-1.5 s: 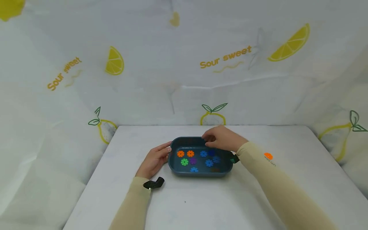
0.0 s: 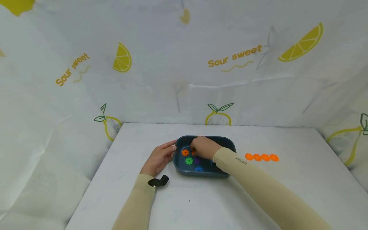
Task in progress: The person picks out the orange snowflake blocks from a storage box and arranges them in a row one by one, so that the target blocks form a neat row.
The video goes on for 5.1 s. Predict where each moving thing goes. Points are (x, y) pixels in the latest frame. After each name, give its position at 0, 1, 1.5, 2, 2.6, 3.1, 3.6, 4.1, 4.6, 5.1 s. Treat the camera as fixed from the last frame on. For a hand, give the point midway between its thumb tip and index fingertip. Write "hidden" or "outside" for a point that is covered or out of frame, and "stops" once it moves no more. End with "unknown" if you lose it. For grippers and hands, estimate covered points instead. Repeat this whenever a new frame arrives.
orange snowflake block: (194, 153) (196, 151) (208, 146) (230, 144) (267, 148) (283, 152) (286, 155) stops
right hand: (196, 154) (198, 154) (210, 149) (235, 145) (269, 149) (285, 154) (288, 157) stops

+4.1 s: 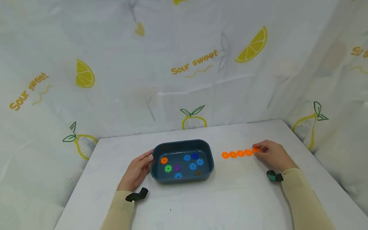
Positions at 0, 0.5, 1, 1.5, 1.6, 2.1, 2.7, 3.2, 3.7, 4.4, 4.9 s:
right hand: (259, 152) (259, 152) (259, 152) (256, 149) (250, 147) (193, 144) (166, 160) (166, 161) (166, 161) (166, 161) (169, 159)

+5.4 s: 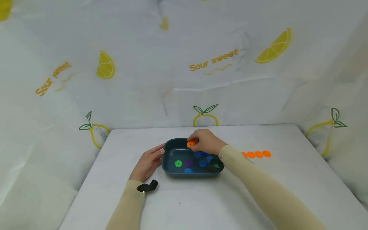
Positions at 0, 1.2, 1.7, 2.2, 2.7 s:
orange snowflake block: (191, 144) (260, 144) (272, 149) (275, 151) (275, 152)
right hand: (193, 146) (263, 146) (275, 151) (279, 152) (280, 153)

